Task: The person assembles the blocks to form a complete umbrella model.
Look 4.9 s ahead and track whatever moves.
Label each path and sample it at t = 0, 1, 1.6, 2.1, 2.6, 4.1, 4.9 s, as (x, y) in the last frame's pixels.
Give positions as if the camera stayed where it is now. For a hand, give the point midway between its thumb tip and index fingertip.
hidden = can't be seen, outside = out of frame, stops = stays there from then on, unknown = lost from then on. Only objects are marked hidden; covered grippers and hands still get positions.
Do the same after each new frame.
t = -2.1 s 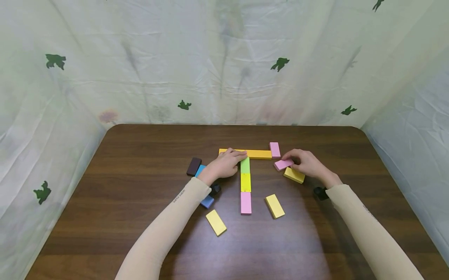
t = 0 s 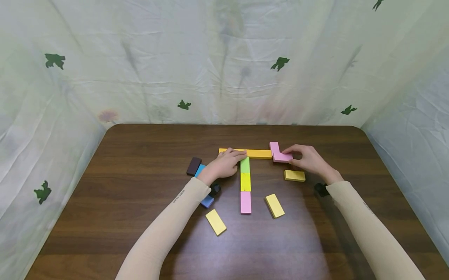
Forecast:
pink block: (283, 157) (279, 144) (277, 141) (276, 139) (273, 136) (269, 135) (269, 135)
right hand: (280, 157) (274, 146) (272, 142) (272, 141) (269, 137) stops

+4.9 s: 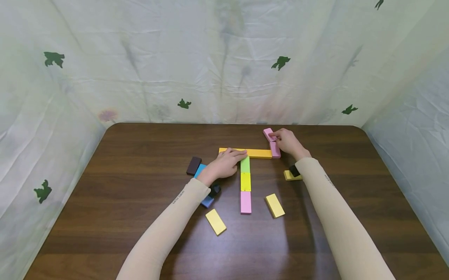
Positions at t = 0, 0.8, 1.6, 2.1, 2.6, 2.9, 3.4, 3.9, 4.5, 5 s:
right hand: (268, 137) (266, 144) (266, 144) (266, 143) (272, 145) (274, 150) (278, 164) (282, 173) (285, 173) (282, 170)

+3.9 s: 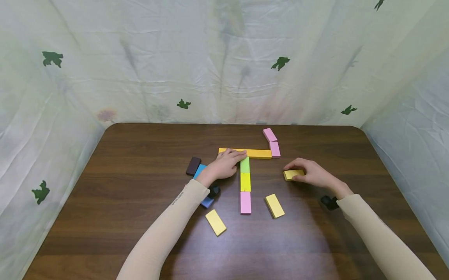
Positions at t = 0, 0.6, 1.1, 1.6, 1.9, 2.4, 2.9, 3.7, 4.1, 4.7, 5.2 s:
pale yellow block: (294, 174) (293, 174) (290, 171) (282, 161) (276, 152) (269, 144) (264, 138) (255, 137) stops
right hand: (281, 173) (284, 173) (282, 170) (274, 160) (268, 152) (262, 144) (257, 138) (249, 137) (248, 138) (248, 138) (255, 139)

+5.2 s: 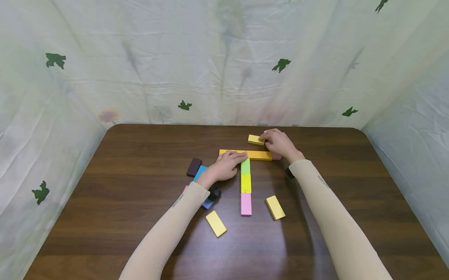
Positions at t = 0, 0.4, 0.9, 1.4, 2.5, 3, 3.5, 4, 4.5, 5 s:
pale yellow block: (256, 140) (254, 134) (255, 133) (255, 130) stops

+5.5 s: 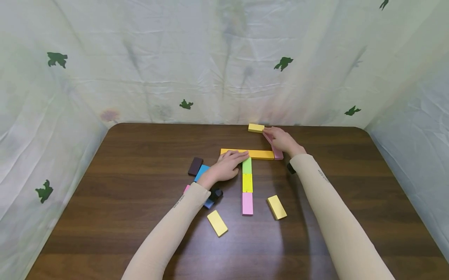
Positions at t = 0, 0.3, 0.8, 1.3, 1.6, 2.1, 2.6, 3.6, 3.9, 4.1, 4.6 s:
right hand: (262, 134) (263, 134) (267, 137) (262, 134) (260, 132) (260, 133) (261, 137) (255, 153) (251, 155) stops

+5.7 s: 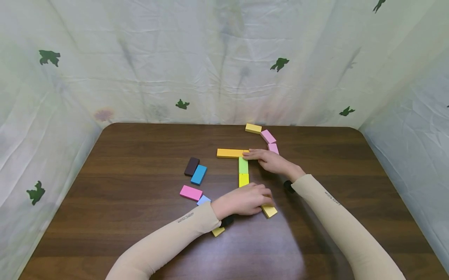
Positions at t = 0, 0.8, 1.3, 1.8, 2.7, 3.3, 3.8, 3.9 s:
pale yellow block: (269, 209) (268, 211) (260, 195) (239, 161) (229, 137) stops
left hand: (261, 206) (263, 209) (255, 194) (234, 161) (224, 136) stops

